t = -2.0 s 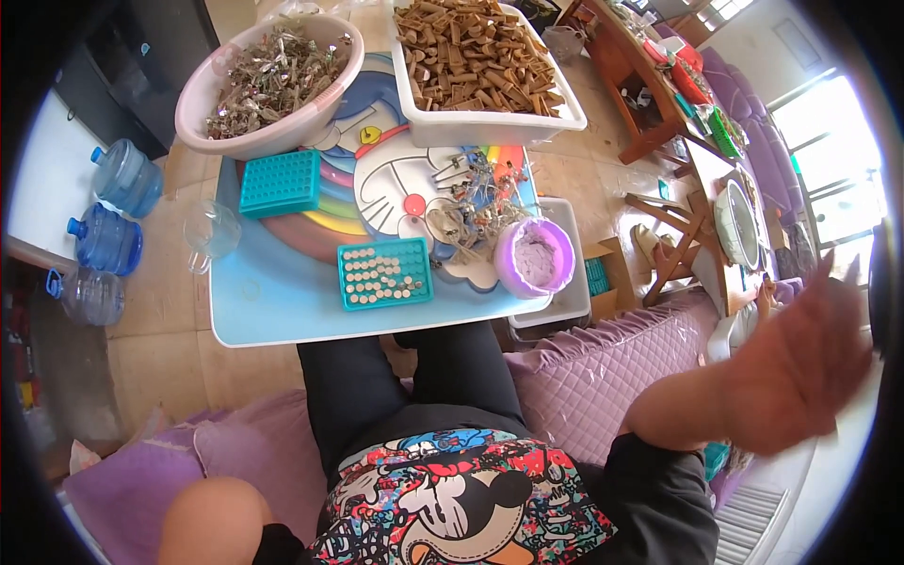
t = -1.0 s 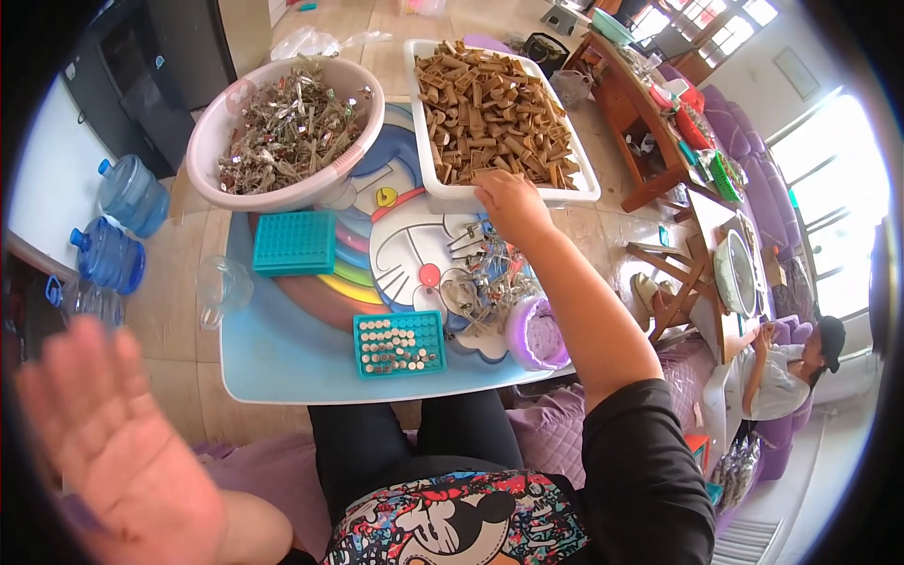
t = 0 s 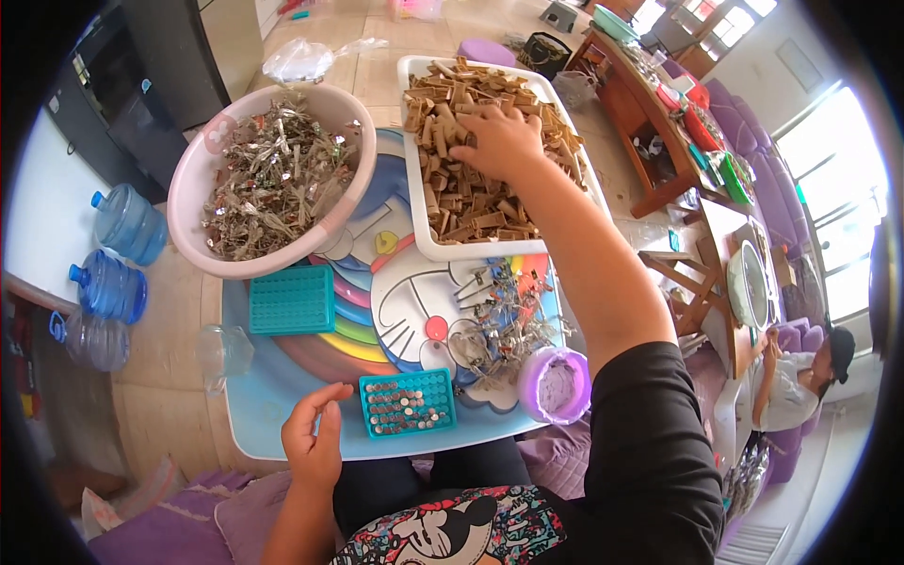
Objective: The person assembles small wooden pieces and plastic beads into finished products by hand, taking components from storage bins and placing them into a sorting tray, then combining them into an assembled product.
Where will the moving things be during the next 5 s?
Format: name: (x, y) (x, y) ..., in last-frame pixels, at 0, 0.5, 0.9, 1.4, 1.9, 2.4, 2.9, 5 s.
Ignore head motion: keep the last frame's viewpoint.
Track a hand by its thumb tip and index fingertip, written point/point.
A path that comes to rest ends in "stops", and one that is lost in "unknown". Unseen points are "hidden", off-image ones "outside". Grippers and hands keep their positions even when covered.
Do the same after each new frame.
brown cork-shaped shell half: hidden hidden hidden hidden hidden (440, 459) (413, 477) (403, 469)
left hand: (333, 406)/(338, 389) (336, 408)/(342, 392) (341, 416)/(346, 401) (334, 426)/(338, 411) (346, 433)/(349, 418) (407, 459)/(421, 445) (404, 472)/(414, 453) (395, 462)/(405, 449)
right hand: (457, 151)/(469, 119) (511, 188)/(507, 163) (555, 199)/(558, 193) (557, 188)/(562, 177) (558, 212)/(560, 202) (450, 443)/(448, 432) (489, 379)/(482, 372) (496, 312)/(502, 301)

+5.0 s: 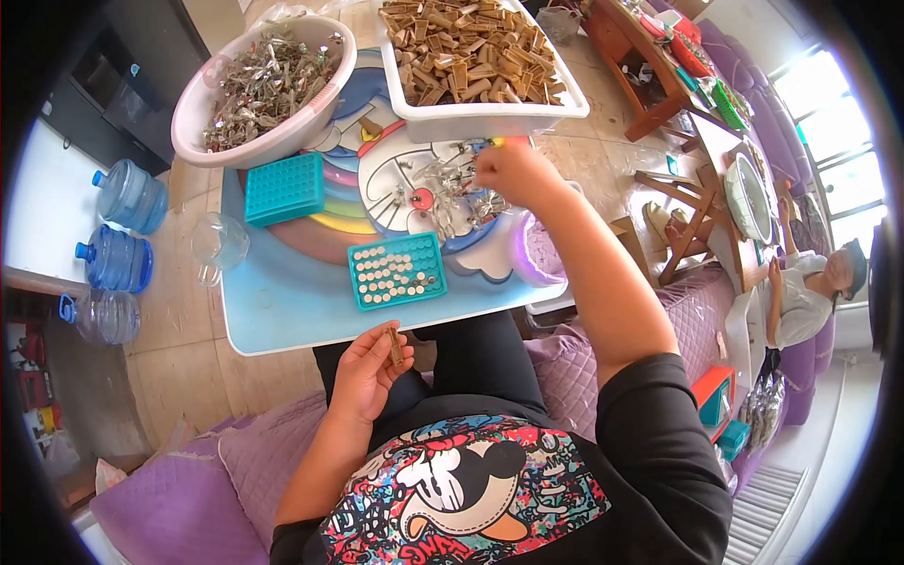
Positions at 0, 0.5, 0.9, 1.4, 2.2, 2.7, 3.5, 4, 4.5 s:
brown cork-shaped shell half: (394, 346) (394, 343) (376, 334) (429, 366) (430, 380) (429, 377) (417, 349) (418, 363) (405, 346)
coiled LED wire string with switch: (477, 175) (485, 149) (457, 264) (438, 393) (434, 411) (410, 424) (411, 401) (405, 405) (405, 394)
left hand: (385, 337)/(395, 325) (382, 335)/(393, 321) (364, 332)/(373, 309) (424, 363)/(436, 348) (427, 376)/(439, 360) (416, 367)/(433, 345) (403, 339)/(415, 324) (408, 351)/(419, 336) (393, 337)/(403, 327)
right hand: (477, 178)/(483, 171) (493, 144)/(502, 139) (461, 271)/(464, 249) (445, 360)/(457, 343) (459, 353)/(459, 349) (438, 360)/(438, 354) (429, 354)/(428, 339) (430, 347)/(424, 337) (437, 272)/(434, 263)

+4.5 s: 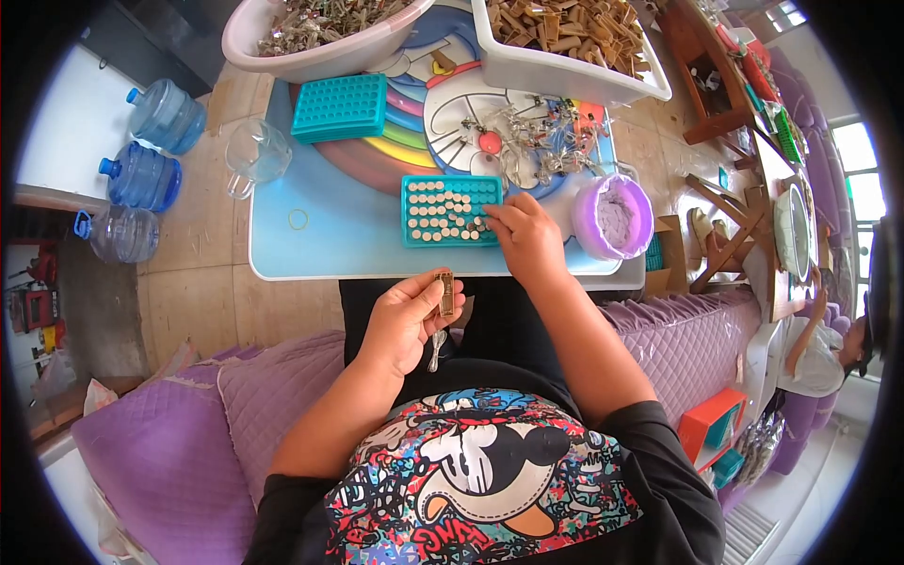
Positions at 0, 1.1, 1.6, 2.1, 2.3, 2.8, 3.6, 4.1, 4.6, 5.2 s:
brown cork-shaped shell half: (446, 294) (449, 294) (443, 278) (437, 267) (435, 270) (438, 273) (444, 278) stops
coiled LED wire string with switch: (436, 347) (435, 343) (437, 335) (456, 328) (464, 325) (452, 321) (463, 314) (456, 323) stops
silver button battery: hidden (450, 277) (443, 273) (437, 264) (434, 266) hidden hidden hidden hidden hidden
silver button battery: hidden hidden hidden hidden hidden hidden (473, 229) (452, 262) hidden hidden
left hand: (436, 282)/(447, 273) (439, 280)/(450, 270) (431, 268)/(443, 259) (424, 260)/(433, 250) (421, 261)/(431, 251) (427, 266)/(438, 259) (432, 268)/(443, 262) stops
right hand: (493, 222)/(492, 211) (465, 287)/(460, 277) (473, 259)/(485, 251) (444, 310)/(452, 288) (461, 306)/(465, 282) (455, 313)/(449, 293) (481, 227)/(480, 218) (463, 262)/(465, 252) (463, 286)/(450, 271) (487, 230)/(483, 219)

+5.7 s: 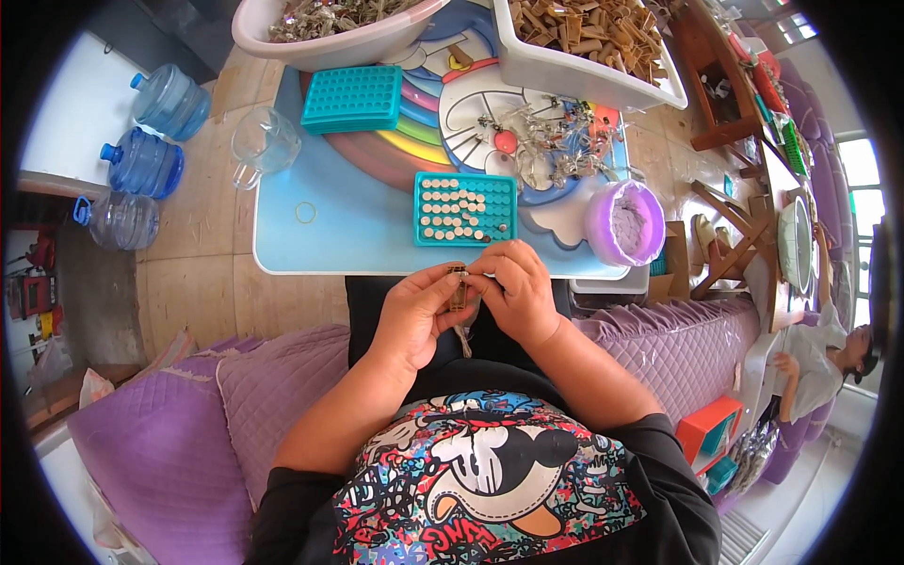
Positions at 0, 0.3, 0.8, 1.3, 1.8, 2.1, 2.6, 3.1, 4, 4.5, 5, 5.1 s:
brown cork-shaped shell half: (458, 291) (461, 296) (460, 295) (443, 289) (438, 277) (439, 270) (444, 272) (464, 303) (471, 306) (477, 301) (487, 305) (487, 306)
coiled LED wire string with switch: (463, 340) (464, 346) (469, 343) (454, 335) (455, 324) (458, 317) (458, 314) (472, 357) (473, 361) (463, 352) (466, 359) (467, 360)
brown cork-shaped shell half: hidden hidden hidden hidden hidden hidden (469, 228) (493, 297) (483, 308) (483, 298) (490, 302) (490, 303)
left hand: (450, 274)/(460, 268) (455, 282)/(465, 273) (452, 278)/(462, 271) (440, 271)/(451, 268) (431, 262)/(439, 252) (431, 256)/(441, 247) (438, 257)/(451, 248) (458, 285)/(477, 278) (462, 294)/(480, 277) (480, 307)/(486, 277) (482, 320)/(481, 299) (483, 320)/(480, 301)
right hand: (472, 278)/(478, 269) (474, 280)/(479, 273) (476, 298)/(468, 273) (471, 277)/(460, 256) (585, 66)/(586, 59) (575, 28)/(582, 28) (490, 232)/(477, 217) (488, 326)/(491, 279) (480, 333)/(497, 275) (483, 329)/(493, 276) (503, 305)/(495, 288) (503, 305)/(495, 288)

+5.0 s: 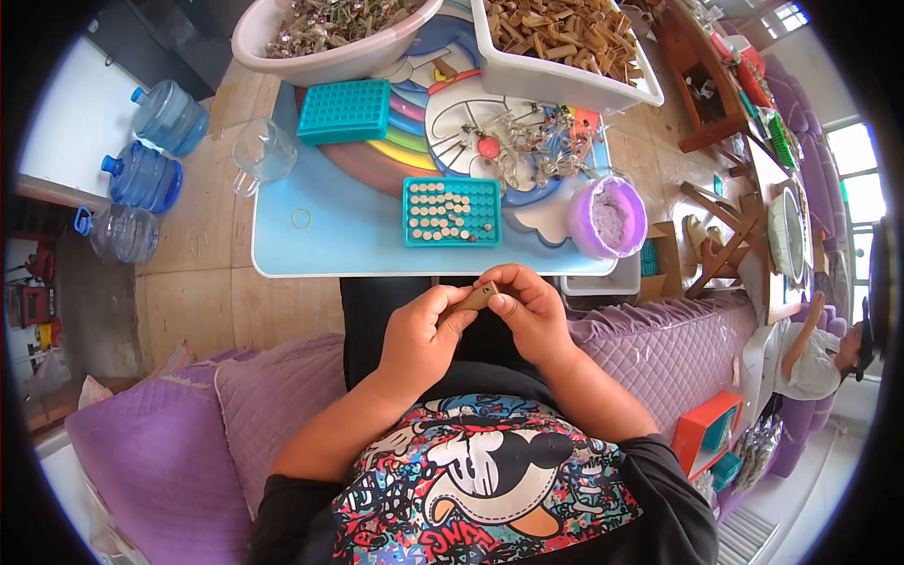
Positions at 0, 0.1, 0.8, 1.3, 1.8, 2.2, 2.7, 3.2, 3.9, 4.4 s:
brown cork-shaped shell half: (475, 299) (474, 300) (462, 315) (457, 310) (455, 308) (458, 308) (458, 310) (462, 310) (465, 314) (484, 330)
coiled LED wire string with switch: (456, 354) (457, 355) (461, 364) (464, 361) (465, 359) (466, 357) (463, 357) (466, 358) (465, 365) (470, 374)
brown cork-shaped shell half: (477, 297) (477, 297) (465, 316) (460, 311) (457, 308) (461, 308) (461, 310) (465, 310) (468, 314) (487, 330)
small clear plastic pull tab: hidden hidden hidden (599, 205) (577, 238) (478, 297) (473, 296) hidden hidden hidden
left hand: (470, 314)/(468, 294) (471, 314)/(467, 295) (458, 295)/(477, 297) (453, 290)/(473, 291) (445, 289)/(467, 287) (449, 287)/(468, 285) (450, 287)/(469, 285) (456, 288)/(475, 286) (462, 295)/(478, 291) (475, 302)/(491, 297)
right hand: (490, 298)/(482, 283) (490, 299)/(482, 283) (613, 220)/(613, 215) (610, 211)/(610, 207) (588, 241)/(590, 237) (497, 304)/(494, 296) (494, 309)/(485, 297) (489, 309)/(486, 294) (493, 311)/(491, 304) (506, 326)/(500, 303)

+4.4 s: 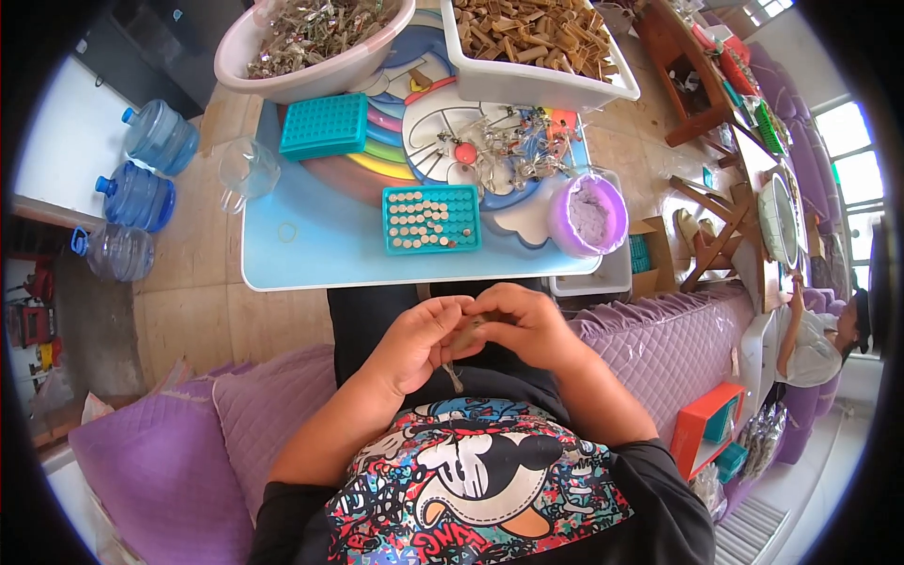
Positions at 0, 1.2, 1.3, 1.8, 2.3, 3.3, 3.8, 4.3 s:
brown cork-shaped shell half: hidden hidden hidden (610, 54) (563, 114) (421, 304) (422, 297) (420, 292)
coiled LED wire string with switch: hidden hidden hidden hidden hidden (526, 104) (530, 142) (553, 104)
left hand: (454, 307)/(471, 301) (409, 278)/(423, 274) (408, 279)/(422, 275) (417, 279)/(430, 273) (428, 292)/(440, 283) (411, 290)/(425, 275) (412, 292)/(424, 271) (412, 283)/(423, 270)
right hand: (486, 328)/(479, 306) (578, 47)/(581, 48) (578, 43)/(581, 46) (610, 49)/(612, 39) (436, 314)/(433, 282) (521, 100)/(521, 103) (536, 109)/(538, 108) (554, 86)/(553, 86)

